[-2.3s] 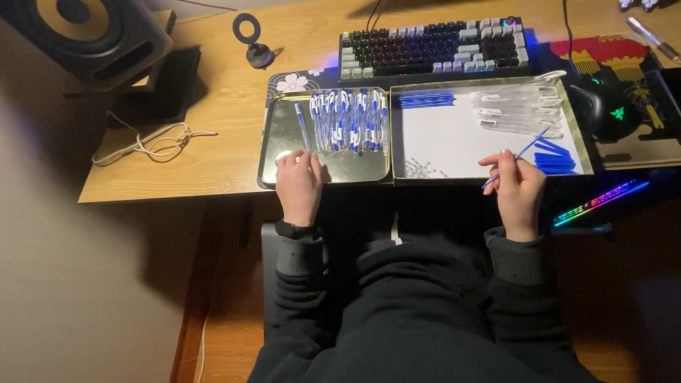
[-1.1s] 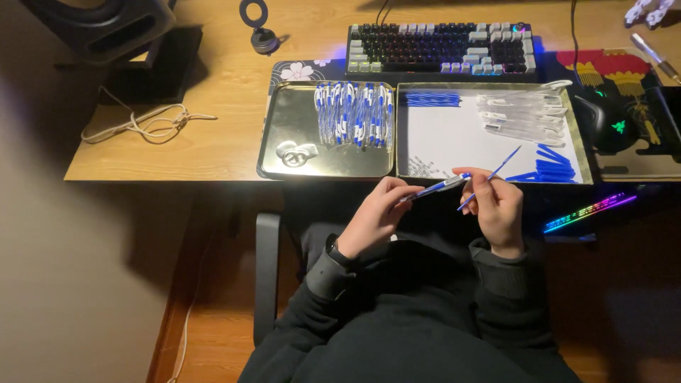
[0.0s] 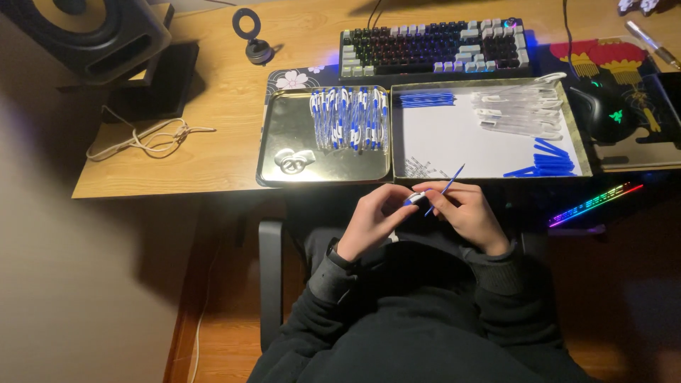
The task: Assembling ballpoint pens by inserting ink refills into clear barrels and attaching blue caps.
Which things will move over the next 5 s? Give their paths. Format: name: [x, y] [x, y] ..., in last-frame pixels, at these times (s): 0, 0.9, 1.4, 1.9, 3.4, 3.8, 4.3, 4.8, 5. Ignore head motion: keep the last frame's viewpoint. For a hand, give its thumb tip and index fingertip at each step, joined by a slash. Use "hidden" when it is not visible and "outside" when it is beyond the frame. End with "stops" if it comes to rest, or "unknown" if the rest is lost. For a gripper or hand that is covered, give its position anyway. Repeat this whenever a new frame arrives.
thin blue ink refill: [445, 189] [445, 187] [443, 192] [434, 206] [437, 186] [499, 201] [594, 175] [623, 183] [610, 177]
clear pen barrel with white clip: [414, 199] [417, 201] [407, 198] [391, 187] [408, 199] [417, 205] stops
blue pen plunger cap: hidden hidden hidden hidden [411, 195] [453, 187] [543, 161] [569, 162] [562, 160]
left hand: [417, 209]/[415, 194] [416, 206]/[418, 192] [406, 190]/[400, 181] [396, 187]/[390, 181] [416, 205]/[410, 196] [419, 211]/[420, 203] [419, 214]/[417, 206] stops
right hand: [428, 193]/[417, 188] [425, 189]/[414, 179] [428, 186]/[413, 182] [410, 194]/[400, 190] [413, 196]/[414, 187] [463, 179]/[457, 180] [553, 171]/[555, 164] [575, 165]/[577, 159] [574, 162]/[574, 159]

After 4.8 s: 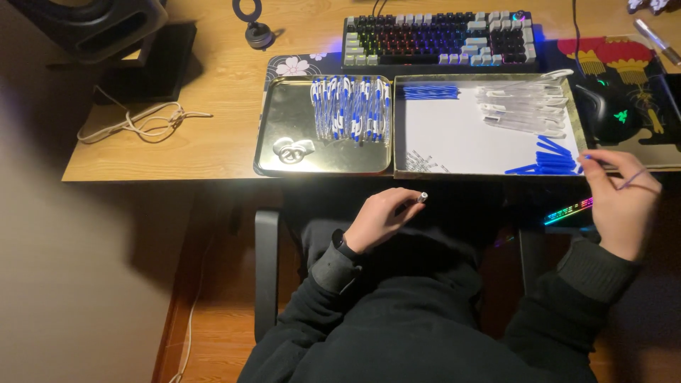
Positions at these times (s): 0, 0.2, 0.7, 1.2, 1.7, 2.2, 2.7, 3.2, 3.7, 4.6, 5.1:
thin blue ink refill: [629, 182] [616, 176] [601, 174] [599, 173] [601, 172] [600, 179] [556, 184] [513, 190] [464, 184] [520, 101] [544, 65]
clear pen barrel with white clip: [420, 199] [421, 199] [420, 199] [420, 199] [419, 199] [406, 187] [411, 193] [454, 183] [426, 168] [530, 56] [542, 81]
blue pen plunger cap: [575, 159] [568, 156] [552, 167] [546, 168] [549, 166] [539, 169] hidden hidden hidden hidden hidden
left hand: [422, 209]/[420, 200] [422, 210]/[421, 202] [421, 209]/[421, 201] [421, 210]/[419, 202] [420, 209]/[420, 200] [411, 200]/[418, 173] [398, 179]/[398, 162] [416, 194]/[420, 185] [421, 202]/[424, 195] [423, 203]/[427, 202] [424, 201]/[427, 202]
right hand: [581, 162]/[583, 156] [580, 159]/[580, 156] [565, 173]/[562, 167] [561, 174]/[562, 167] [565, 171]/[566, 165] [558, 158]/[548, 170] [432, 215]/[422, 200] [455, 187]/[454, 176] [419, 175]/[418, 175] [533, 72]/[536, 70] [543, 88]/[544, 79]

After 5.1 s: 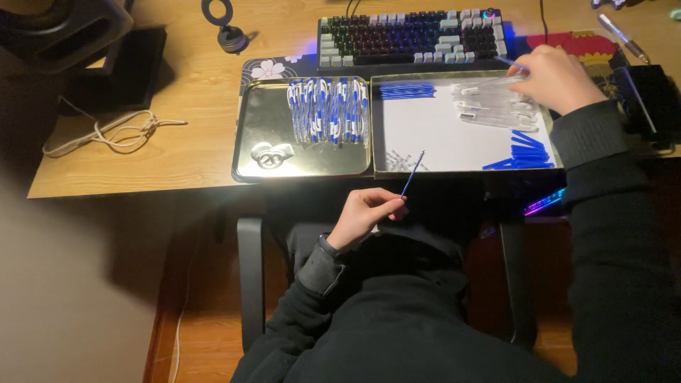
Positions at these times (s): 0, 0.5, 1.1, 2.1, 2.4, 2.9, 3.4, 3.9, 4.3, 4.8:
thin blue ink refill: [512, 64] [544, 60] [516, 89] [408, 119] [393, 133] [385, 150] hidden hidden hidden [450, 120]
thin blue ink refill: [412, 176] [410, 171] [410, 171] [428, 194] [420, 188] [373, 164] [395, 99] [392, 95] [394, 93] [403, 89]
left hand: [403, 202]/[406, 203] [402, 199]/[404, 205] [402, 199]/[404, 203] [412, 214]/[412, 210] [406, 207]/[409, 204] [383, 184]/[387, 172] [386, 186]/[397, 188] [390, 188]/[399, 192] [388, 186]/[398, 190] [352, 167]/[359, 162]
right hand: [512, 87]/[513, 78] [541, 70]/[540, 80] [508, 102]/[509, 101] [401, 132]/[396, 126] [388, 141]/[385, 136] [372, 155]/[368, 151] [407, 103]/[410, 104] [399, 98]/[400, 94] [401, 98]/[403, 88] [437, 95]/[448, 120]

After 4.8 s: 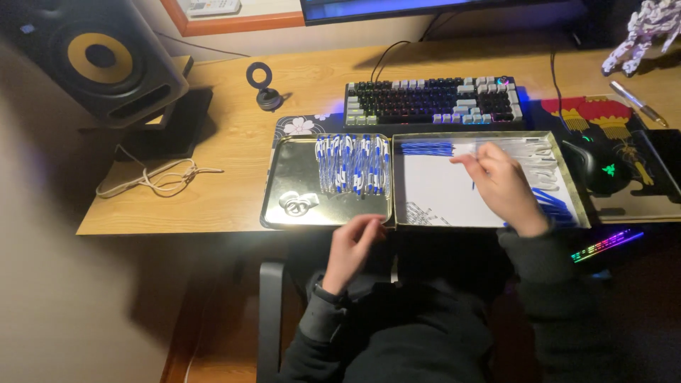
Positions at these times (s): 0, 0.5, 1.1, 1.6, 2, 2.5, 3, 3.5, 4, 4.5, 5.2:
thin blue ink refill: [473, 182] [499, 197] [500, 201] [504, 203] [507, 201] [509, 207] [503, 235] [450, 241] [458, 247] [443, 258] [437, 256]
clear pen barrel with white clip: hidden [319, 164] [307, 161] [303, 168] [307, 172] [317, 201] [440, 244] [425, 256] [405, 237] [397, 237] [396, 238]
blue pen plunger cap: hidden hidden hidden hidden hidden hidden [473, 236] [440, 229] [411, 223] [404, 223] [384, 215]
left hand: [378, 222]/[384, 217] [322, 187]/[319, 177] [321, 183]/[317, 179] [309, 187]/[307, 178] [320, 184]/[312, 178] [325, 210]/[326, 190] [410, 255]/[422, 239] [427, 265]/[432, 250] [405, 236]/[412, 237] [404, 239]/[395, 227] [393, 231]/[390, 218]
right hand: [460, 159]/[471, 182] [491, 189]/[470, 203] [494, 192]/[472, 204] [495, 193]/[476, 205] [498, 192]/[476, 202] [506, 195]/[483, 201] [494, 224]/[466, 229] [435, 240]/[423, 241] [442, 237]/[424, 232] [424, 249]/[407, 243] [417, 248]/[403, 236]

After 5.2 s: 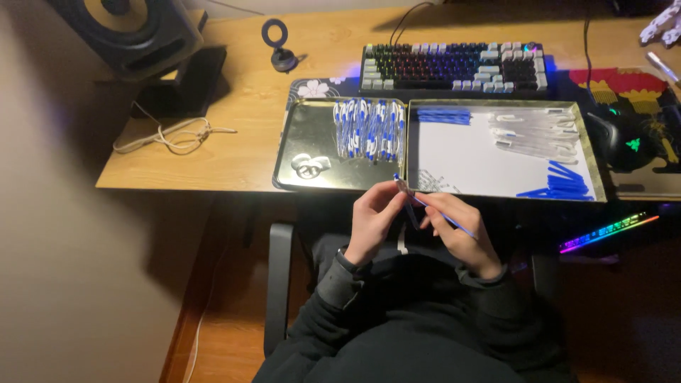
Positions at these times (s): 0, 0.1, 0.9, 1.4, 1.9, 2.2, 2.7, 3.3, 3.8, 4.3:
thin blue ink refill: [447, 218] [441, 220] [441, 219] [459, 214] [458, 206] [463, 204] [470, 195] [459, 201] [488, 201] [592, 188]
clear pen barrel with white clip: [408, 200] [404, 193] [408, 198] [416, 210] [414, 210] [419, 213] [420, 208] [423, 212] [435, 219] [434, 217]
blue pen plunger cap: [397, 177] [392, 178] [403, 184] [412, 190] [410, 189] [417, 192] [423, 194] [435, 204] [450, 208] [559, 172]
left hand: [404, 193]/[402, 181] [401, 192]/[398, 179] [413, 200]/[409, 187] [422, 209]/[421, 196] [419, 206]/[419, 193] [425, 210]/[423, 197] [427, 213]/[424, 199] [431, 219]/[427, 205] [434, 225]/[440, 218] [433, 228]/[438, 218]
right hand: [428, 210]/[415, 198] [423, 210]/[411, 196] [421, 209]/[409, 198] [435, 205]/[420, 202] [437, 203]/[425, 199] [441, 200]/[427, 201] [465, 188]/[449, 215] [429, 205]/[428, 197] [457, 199]/[453, 197] [558, 179]/[560, 172]

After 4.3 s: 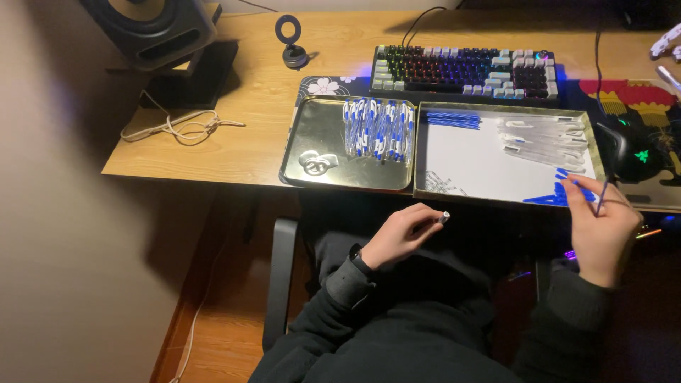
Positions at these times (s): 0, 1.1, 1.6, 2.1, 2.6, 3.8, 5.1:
thin blue ink refill: [601, 197] [598, 202] [602, 201] [609, 209] [608, 205] [498, 215] [628, 224]
clear pen barrel with white clip: [442, 218] [441, 218] [441, 217] [443, 218] [443, 220] [461, 207] [601, 209]
blue pen plunger cap: [568, 179] [574, 198] [574, 195] [583, 204] [575, 202] hidden hidden
thin blue ink refill: hidden hidden hidden hidden hidden [452, 207] [468, 230]
left hand: [440, 229]/[445, 219] [440, 228]/[445, 219] [439, 227]/[442, 219] [442, 228]/[445, 221] [442, 229]/[445, 222] [425, 204]/[431, 196] [450, 249]/[449, 244]
right hand: [567, 186]/[569, 180] [577, 201]/[578, 200] [572, 199]/[574, 195] [578, 208]/[579, 205] [588, 202]/[583, 201] [469, 212]/[472, 202] [572, 210]/[575, 200]

